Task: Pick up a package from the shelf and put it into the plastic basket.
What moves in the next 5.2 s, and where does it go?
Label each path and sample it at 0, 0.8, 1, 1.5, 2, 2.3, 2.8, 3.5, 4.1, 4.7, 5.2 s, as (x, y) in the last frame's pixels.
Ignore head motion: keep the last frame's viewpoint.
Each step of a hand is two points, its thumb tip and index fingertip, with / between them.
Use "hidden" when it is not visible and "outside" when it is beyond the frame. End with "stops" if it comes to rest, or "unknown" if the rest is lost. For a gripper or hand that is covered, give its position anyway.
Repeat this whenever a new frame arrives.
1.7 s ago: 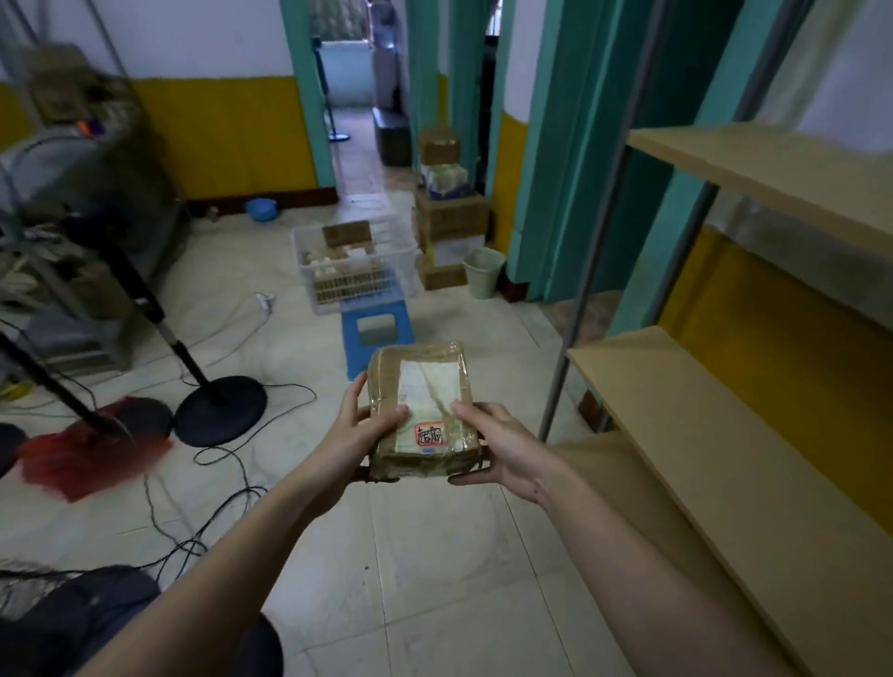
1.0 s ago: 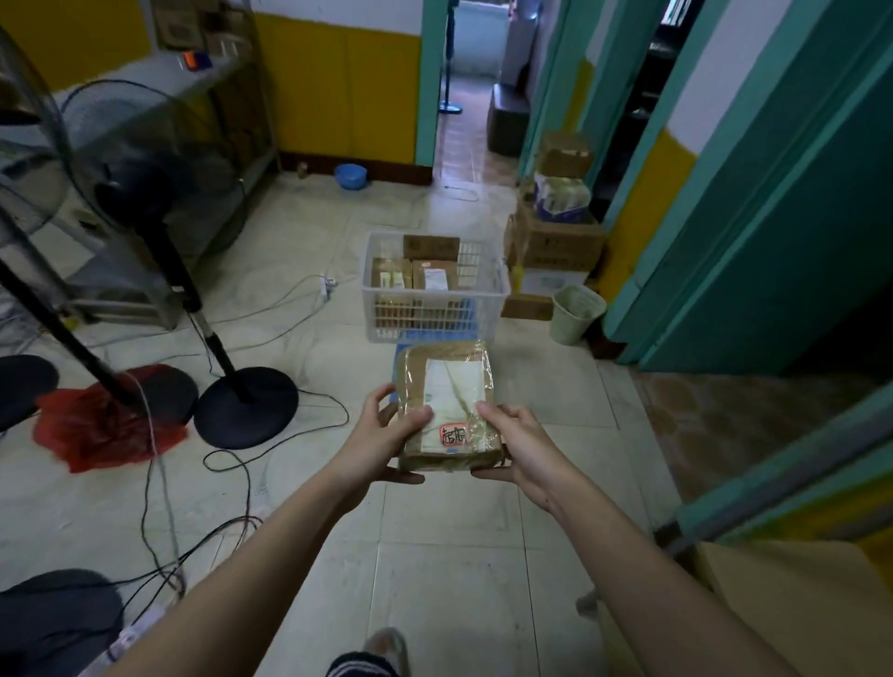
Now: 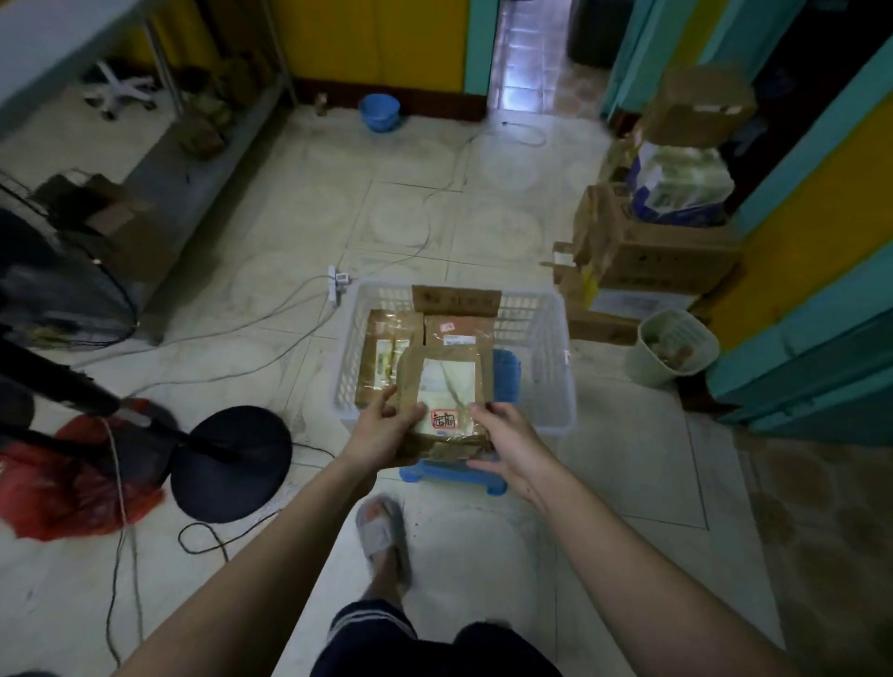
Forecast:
tape-wrapped brown parcel: (445, 401) (384, 314) (385, 304) (367, 297) (402, 302) (402, 302) (402, 302) hidden hidden hidden hidden
white plastic basket: (455, 360) (455, 360) (455, 360) (455, 360) (460, 362) (476, 360) (471, 333) hidden hidden hidden hidden
left hand: (423, 405)/(401, 383) (372, 340)/(363, 321) (382, 326)/(370, 312) (390, 333)/(375, 312) (346, 364)/(338, 351) (367, 364)/(357, 349) (470, 340)/(469, 327) outside unknown
right hand: (468, 405)/(473, 407) (410, 337)/(413, 339) (409, 331)/(411, 333) (419, 360)/(424, 358) (474, 414)/(476, 431) (485, 419)/(484, 432) (487, 351)/(485, 362) outside unknown

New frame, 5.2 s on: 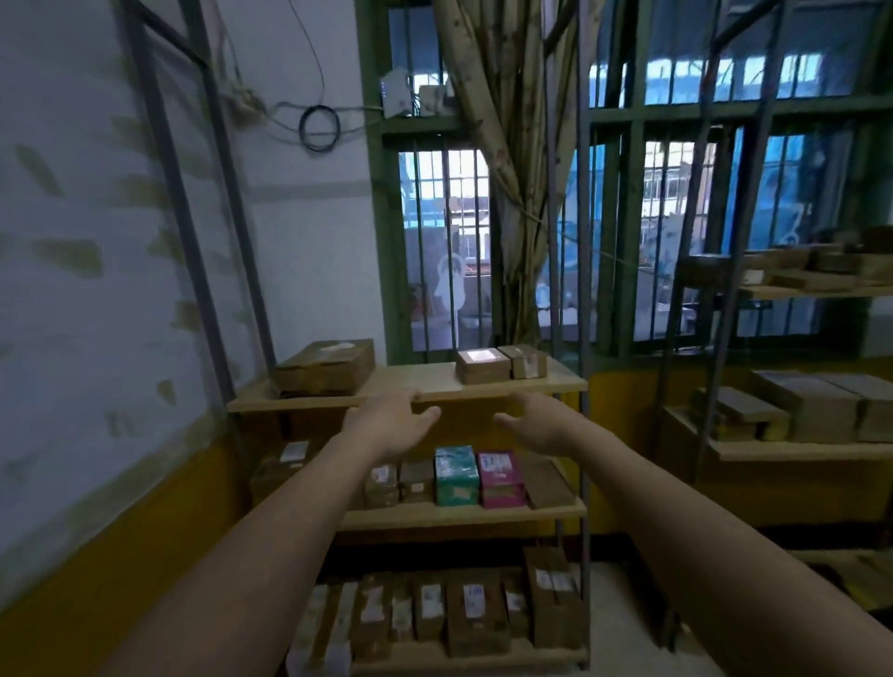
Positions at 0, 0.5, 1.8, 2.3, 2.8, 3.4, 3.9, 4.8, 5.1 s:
flat cardboard box with white label and two red stickers: (483, 360) (483, 360) (480, 347) (471, 320) (464, 334) (462, 333) (437, 339) (368, 523) outside
left hand: (444, 405)/(424, 391) (450, 388)/(445, 384) (470, 352)/(462, 352) (459, 341)/(446, 333) (451, 348)/(432, 323) (449, 347)/(430, 323) (426, 352)/(404, 333) (393, 545)/(319, 580) outside
right hand: (490, 414)/(503, 397) (484, 385)/(490, 378) (488, 350)/(484, 357) (493, 332)/(493, 325) (491, 338)/(486, 337) (489, 337)/(485, 337) (463, 338)/(459, 330) (373, 496)/(349, 497) outside

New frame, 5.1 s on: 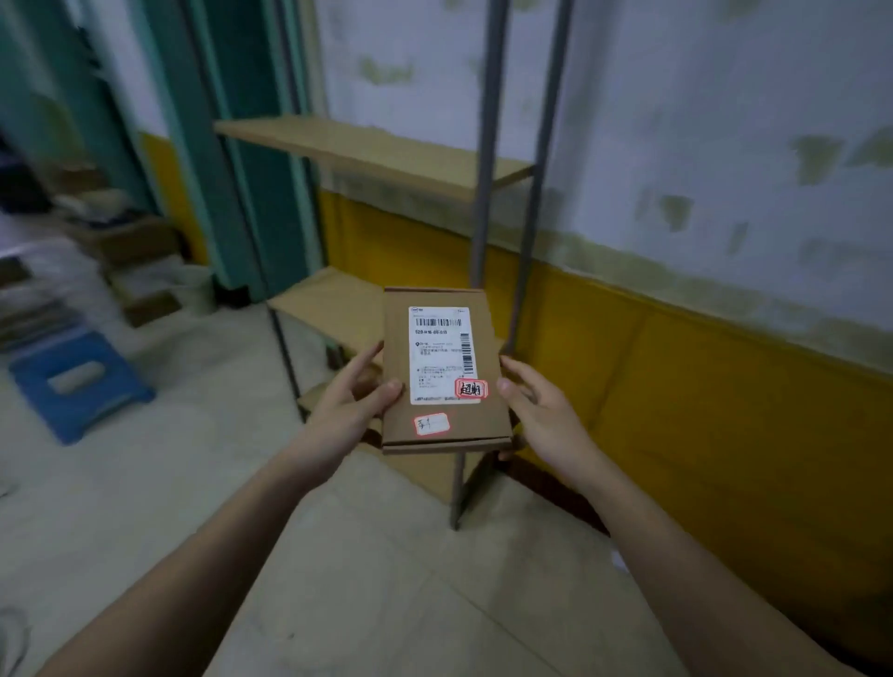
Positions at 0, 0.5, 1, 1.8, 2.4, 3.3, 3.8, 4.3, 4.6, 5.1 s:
flat cardboard box with white label and two red stickers: (442, 368) (68, 354) (34, 287) (7, 263) (22, 248) (64, 277) (68, 284) (45, 255) (16, 266) (5, 285)
left hand: (401, 385)/(384, 341) (16, 389)/outside (11, 293)/outside outside (8, 235)/outside (68, 280)/(73, 278) (79, 282)/(81, 291) (41, 257)/(41, 258) (0, 264)/(1, 266) (7, 290)/(18, 302)
right hand: (498, 378)/(499, 352) (107, 351)/(115, 317) (75, 271)/(72, 259) (34, 254)/(32, 248) (34, 239)/(40, 240) (74, 268)/(76, 268) (69, 273)/(73, 271) (48, 244)/(51, 245) (38, 263)/(25, 253) (18, 272)/(18, 275)

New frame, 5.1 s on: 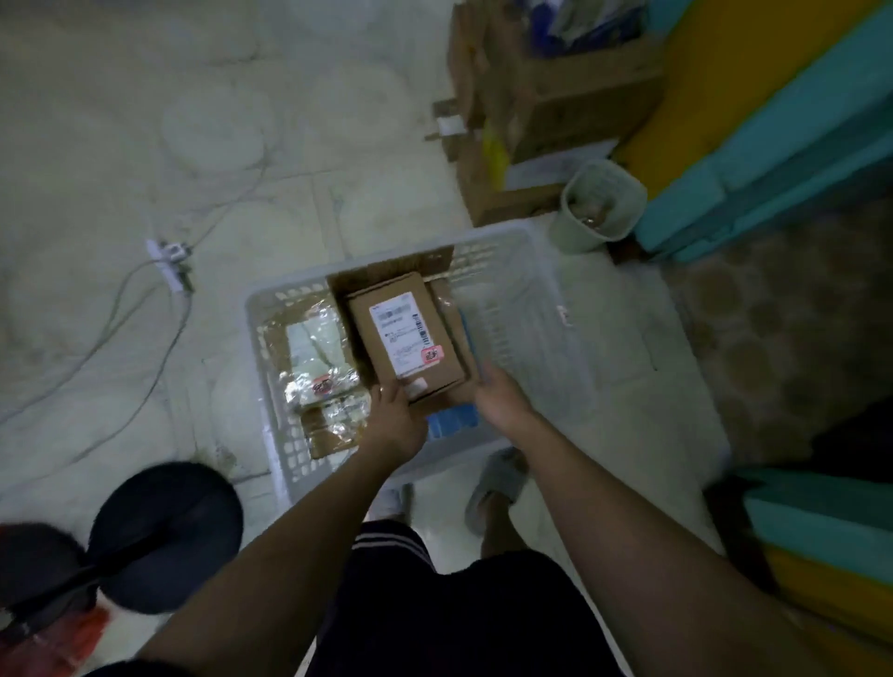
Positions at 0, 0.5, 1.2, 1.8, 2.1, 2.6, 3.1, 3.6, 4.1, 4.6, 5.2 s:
left hand: (422, 416)/(420, 405) (745, 618)/(724, 561) unknown
right hand: (455, 387)/(447, 371) (795, 631)/(776, 607) unknown

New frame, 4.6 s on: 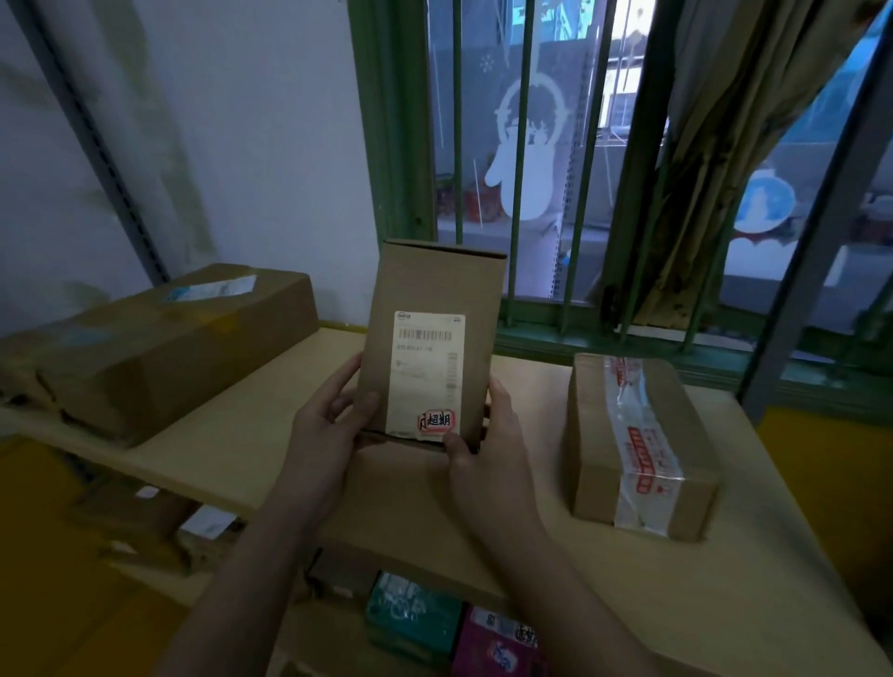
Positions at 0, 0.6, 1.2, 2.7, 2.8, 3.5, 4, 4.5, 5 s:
flat cardboard box with cream label: (431, 346) (274, 395) hidden hidden hidden hidden hidden hidden hidden
left hand: (376, 392)/(366, 352) (221, 456)/(193, 395) unknown
right hand: (444, 431)/(478, 368) (356, 444)/(347, 412) unknown

